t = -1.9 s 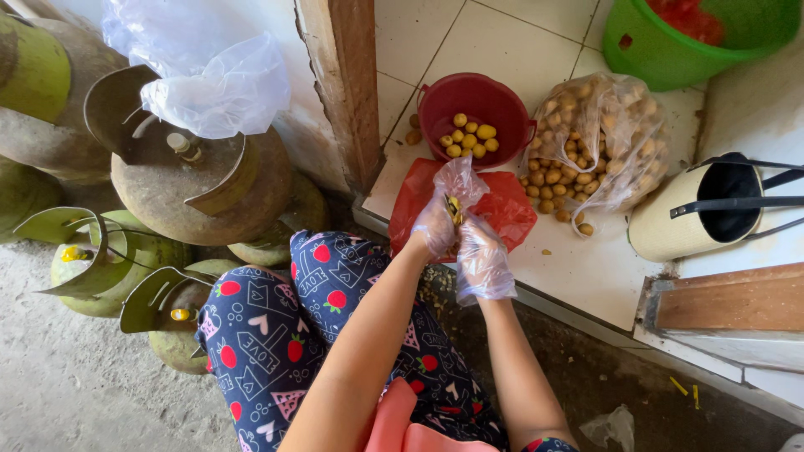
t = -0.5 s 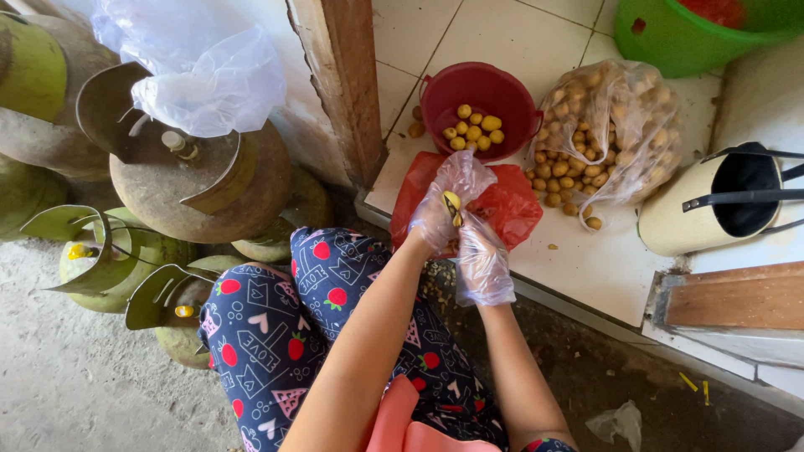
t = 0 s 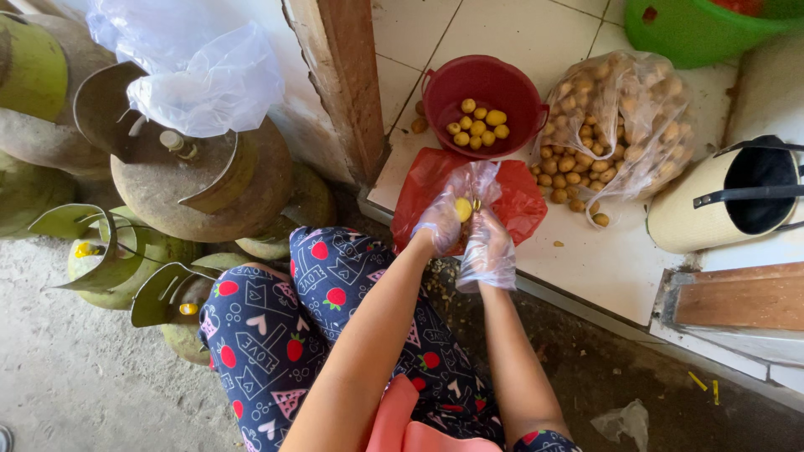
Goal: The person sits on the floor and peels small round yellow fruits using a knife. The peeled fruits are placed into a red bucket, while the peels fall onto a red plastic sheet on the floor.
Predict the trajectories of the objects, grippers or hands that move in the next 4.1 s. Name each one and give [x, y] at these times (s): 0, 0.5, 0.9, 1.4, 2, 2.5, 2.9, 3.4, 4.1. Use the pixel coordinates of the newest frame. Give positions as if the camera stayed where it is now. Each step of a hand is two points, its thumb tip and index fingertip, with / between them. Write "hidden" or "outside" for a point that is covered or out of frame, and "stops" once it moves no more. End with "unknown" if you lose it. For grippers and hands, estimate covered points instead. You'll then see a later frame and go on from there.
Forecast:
small knife: [476, 208] [470, 228] [474, 231] [463, 223] [580, 197] [565, 196] [549, 194] [524, 190] [479, 236]
small peeled yellow fruit: [462, 208] [461, 146] hidden hidden hidden hidden hidden hidden hidden
left hand: [452, 200]/[450, 187] [444, 128]/[457, 125] [399, 138]/[411, 138] [411, 149]/[423, 158] [448, 162]/[435, 163] [432, 181]/[431, 159] [440, 171]/[441, 160] [509, 198]/[513, 206] [472, 218]/[478, 218]
right hand: [474, 213]/[473, 206] [475, 217]/[463, 233] [476, 222]/[459, 225] [474, 235]/[467, 222] [569, 200]/[573, 193] [528, 173]/[553, 156] [531, 182]/[550, 160] [521, 217]/[536, 194] [491, 259]/[485, 232]

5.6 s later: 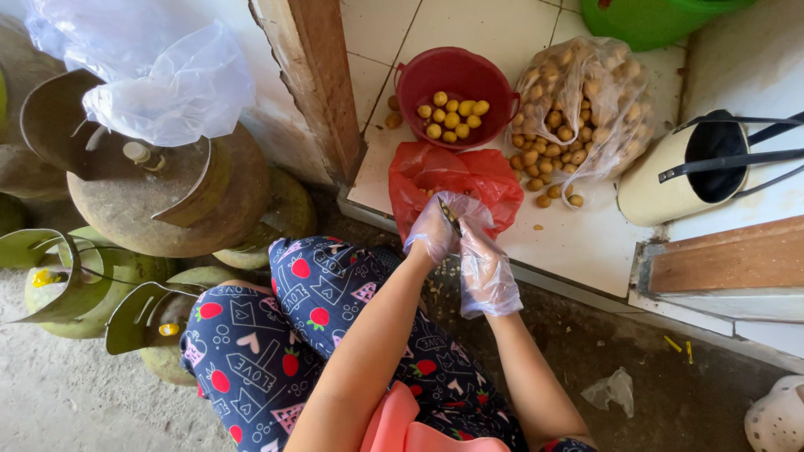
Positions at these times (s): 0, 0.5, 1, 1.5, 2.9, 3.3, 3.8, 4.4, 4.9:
left hand: [465, 216]/[462, 205] [455, 208]/[455, 209] [468, 224]/[473, 217] [456, 238]/[457, 229] [448, 206]/[444, 194] [454, 201]/[453, 193] [443, 198]/[437, 189] [462, 217]/[457, 204] [448, 192]/[454, 193]
right hand: [465, 244]/[463, 220] [465, 238]/[460, 219] [470, 243]/[469, 224] [467, 241]/[462, 219] [463, 237]/[459, 222] [471, 229]/[467, 214] [461, 230]/[458, 215] [472, 231]/[473, 219] [466, 228]/[462, 215]

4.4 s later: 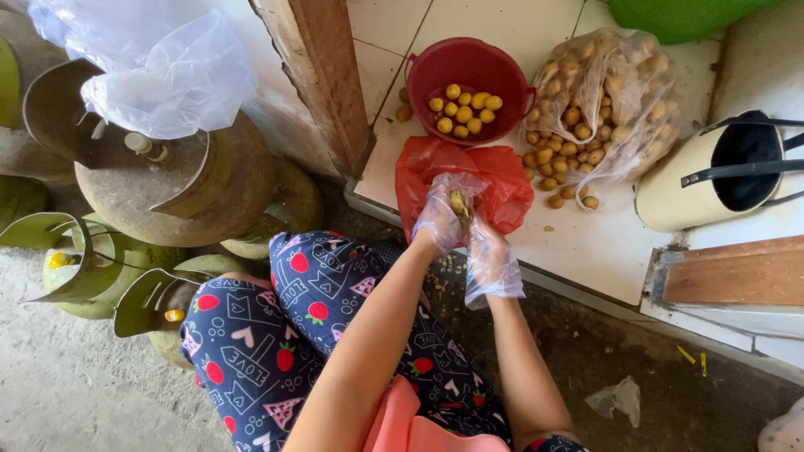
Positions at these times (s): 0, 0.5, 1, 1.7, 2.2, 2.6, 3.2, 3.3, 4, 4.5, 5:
small knife: [465, 212] [456, 209] [451, 213] [468, 203] [456, 213] [464, 207] [452, 216] [451, 216] [445, 207] [448, 202] [462, 194]
left hand: [463, 214]/[459, 200] [449, 189]/[456, 190] [450, 198]/[443, 188] [452, 183]/[473, 183] [463, 193]/[469, 181] [469, 195]/[480, 179] [442, 196]/[447, 196] [442, 199]/[442, 191] [447, 191]/[445, 179] [465, 190]/[472, 186] [463, 190]/[471, 195]
right hand: [473, 229]/[473, 216] [464, 225]/[462, 213] [461, 237]/[459, 223] [472, 220]/[473, 210] [466, 229]/[462, 219] [465, 224]/[461, 210] [462, 226]/[456, 212] [462, 226]/[456, 212] [458, 228]/[455, 205] [461, 226]/[457, 208] [471, 210]/[470, 198]

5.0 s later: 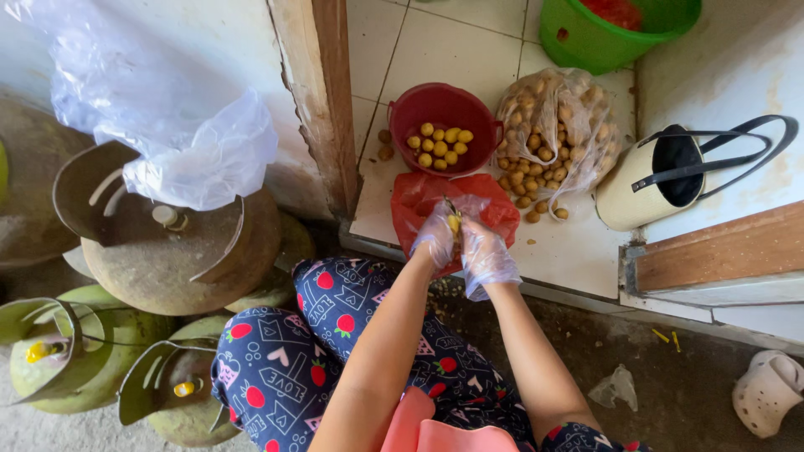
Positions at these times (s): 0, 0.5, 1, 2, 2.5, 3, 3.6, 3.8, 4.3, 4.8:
small knife: [456, 218] [446, 228] [443, 231] [450, 233] [444, 232] [452, 232] [453, 231] [448, 233] stops
small round yellow-brown fruit: [454, 223] [438, 227] [437, 231] [444, 237] [435, 227] [441, 234] [443, 239] [435, 233] stops
left hand: [455, 215]/[462, 219] [433, 221]/[437, 216] [436, 223]/[435, 218] [436, 217]/[433, 216] [432, 227]/[432, 216] [437, 220]/[436, 226] [443, 249]/[445, 216] [437, 235]/[443, 233] [438, 233]/[441, 220] [442, 230]/[442, 224]
right hand: [467, 232]/[463, 221] [456, 245]/[455, 231] [457, 246]/[453, 230] [461, 248]/[460, 233] [458, 250]/[455, 234] stops

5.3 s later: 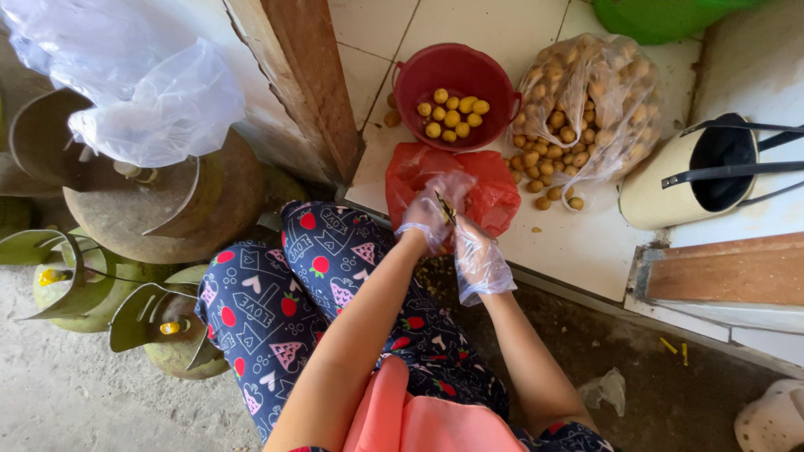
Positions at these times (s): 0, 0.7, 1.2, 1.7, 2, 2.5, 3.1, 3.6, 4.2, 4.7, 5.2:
small round yellow-brown fruit: [446, 210] [439, 214] [434, 217] [427, 206] [442, 204] [442, 203] [450, 204] stops
left hand: [447, 214]/[441, 204] [437, 206]/[433, 195] [427, 212]/[432, 196] [439, 222]/[430, 203] [447, 222]/[449, 213] [456, 237]/[446, 208] [453, 228]/[451, 223] [458, 221]/[460, 216] [441, 194]/[438, 187] [449, 229]/[443, 217] [454, 215]/[456, 211]

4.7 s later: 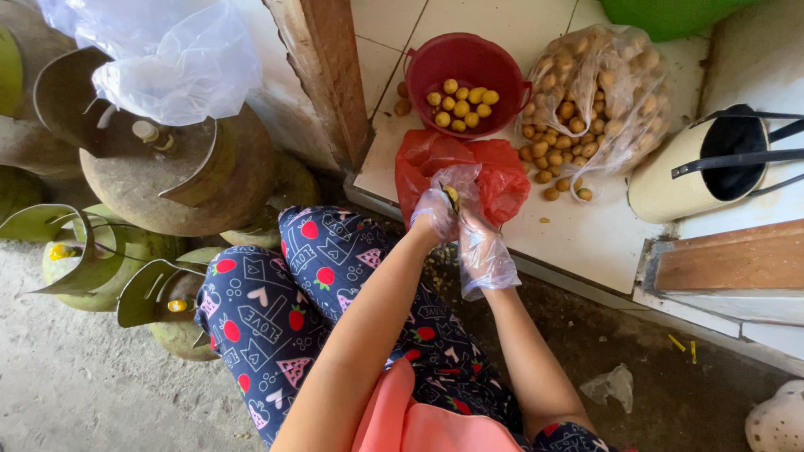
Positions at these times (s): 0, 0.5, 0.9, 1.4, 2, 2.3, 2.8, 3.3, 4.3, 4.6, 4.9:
small knife: [452, 202] [459, 195] [454, 201] [457, 203] [459, 197] [454, 209] [452, 204] [472, 198] [448, 202] stops
left hand: [455, 222]/[449, 211] [461, 207]/[463, 204] [453, 207]/[454, 201] [459, 197]/[461, 182] [461, 207]/[459, 196] [451, 203]/[450, 201] [450, 184]/[452, 183] [468, 202]/[471, 178] [439, 174]/[447, 187] [437, 178]/[447, 191] [445, 179]/[452, 187]

